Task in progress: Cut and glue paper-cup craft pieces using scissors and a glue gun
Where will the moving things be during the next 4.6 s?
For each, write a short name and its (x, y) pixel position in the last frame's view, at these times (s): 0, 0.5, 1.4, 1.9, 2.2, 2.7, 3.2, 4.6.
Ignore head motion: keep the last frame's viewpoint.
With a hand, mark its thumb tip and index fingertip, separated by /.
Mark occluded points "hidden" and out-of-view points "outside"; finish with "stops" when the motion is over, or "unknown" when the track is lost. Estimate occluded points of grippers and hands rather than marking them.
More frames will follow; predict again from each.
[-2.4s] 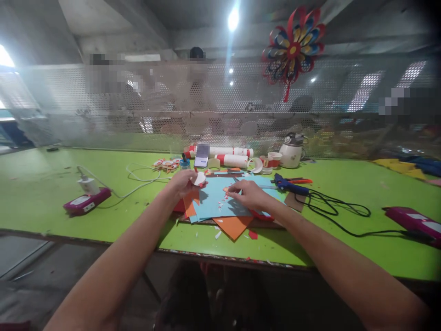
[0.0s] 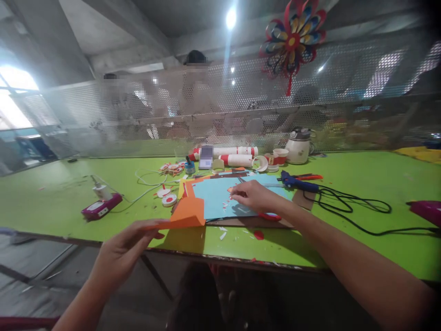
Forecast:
orange paper sheet: (187, 214) (199, 216) (221, 220) (217, 236) (203, 230) (200, 208) (204, 206) (221, 195)
right hand: (230, 198)/(233, 200) (216, 206)/(224, 232) (224, 189)/(232, 196) (234, 191)/(226, 181) (231, 193)/(232, 193) (231, 180)/(234, 183) (234, 181)/(234, 176) (237, 196)/(227, 197)

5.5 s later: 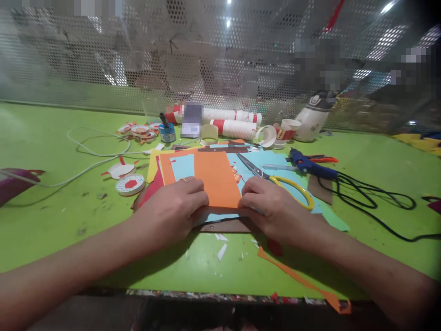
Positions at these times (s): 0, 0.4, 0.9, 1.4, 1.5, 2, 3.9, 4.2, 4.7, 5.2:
left hand: (207, 208)/(200, 220) (209, 216)/(202, 227) (206, 209)/(200, 225) (205, 210)/(204, 213) (205, 211)/(204, 215) (199, 212)/(204, 201) (190, 230)/(216, 219) (194, 231)/(218, 218) (201, 228)/(218, 219) (200, 230)/(217, 221)
right hand: (243, 206)/(243, 218) (243, 211)/(241, 222) (240, 204)/(242, 214) (241, 203)/(240, 211) (240, 204)/(241, 212) (240, 203)/(239, 211) (241, 232)/(247, 223) (237, 239)/(239, 222) (236, 242)/(233, 220) (236, 244)/(235, 223)

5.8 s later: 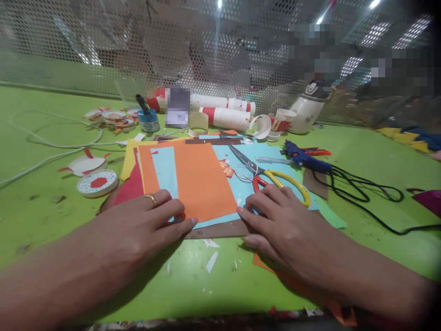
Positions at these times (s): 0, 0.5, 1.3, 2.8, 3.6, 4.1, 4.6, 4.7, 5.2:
orange paper sheet: (204, 183) (200, 185) (203, 186) hidden hidden (187, 158) (182, 89) (185, 113) (187, 120)
left hand: (165, 234)/(196, 226) (172, 240)/(190, 234) (176, 235)/(200, 222) unknown
right hand: (243, 238)/(246, 226) (235, 230)/(232, 224) (256, 217)/(237, 212) unknown

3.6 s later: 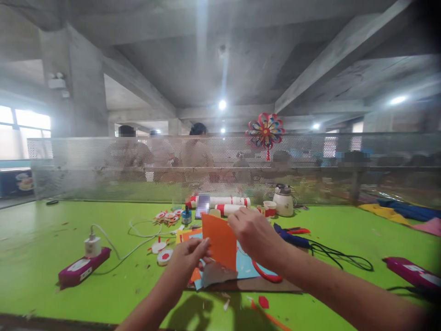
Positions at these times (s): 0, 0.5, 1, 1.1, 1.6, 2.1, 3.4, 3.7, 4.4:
orange paper sheet: (219, 241) (217, 233) (214, 212) (215, 219) (215, 221) (209, 217) (215, 216) stops
scissors with red and yellow handles: (262, 268) (262, 268) (260, 250) (258, 250) (260, 250) (266, 229) (250, 252) (250, 254) (253, 258)
left hand: (210, 235)/(208, 246) (219, 217)/(215, 224) (215, 216)/(214, 217) (216, 219)/(215, 219) (216, 222)/(215, 223) (212, 218)/(210, 218) (221, 217)/(217, 217) stops
right hand: (236, 226)/(234, 234) (229, 239)/(232, 243) (270, 254)/(269, 248) (271, 258)/(269, 252) (265, 261)/(261, 251) (270, 245)/(261, 230) (250, 256)/(246, 258) (250, 258)/(246, 261) (248, 259)/(246, 267)

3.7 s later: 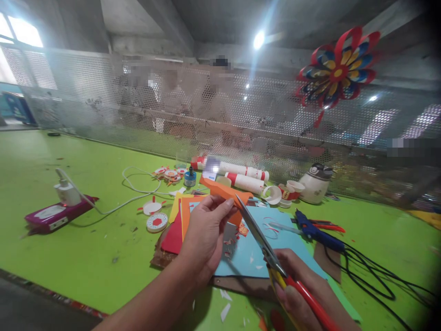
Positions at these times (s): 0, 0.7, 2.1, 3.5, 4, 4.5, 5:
scissors with red and yellow handles: (271, 258) (274, 265) (276, 267) stops
left hand: (237, 201)/(231, 198) (235, 201)/(230, 199) (241, 205)/(237, 204) (243, 208)/(240, 207) stops

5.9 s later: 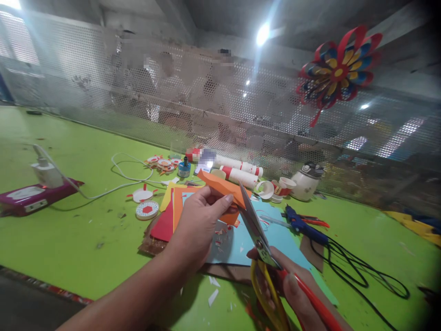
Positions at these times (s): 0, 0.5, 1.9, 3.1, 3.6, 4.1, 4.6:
orange paper sheet: (225, 191) (225, 191) (224, 186) (224, 179) (224, 186) (225, 195) (224, 188)
right hand: (282, 269)/(251, 255) (278, 274)/(250, 257) (274, 277)/(253, 262) (276, 274)/(253, 265) stops

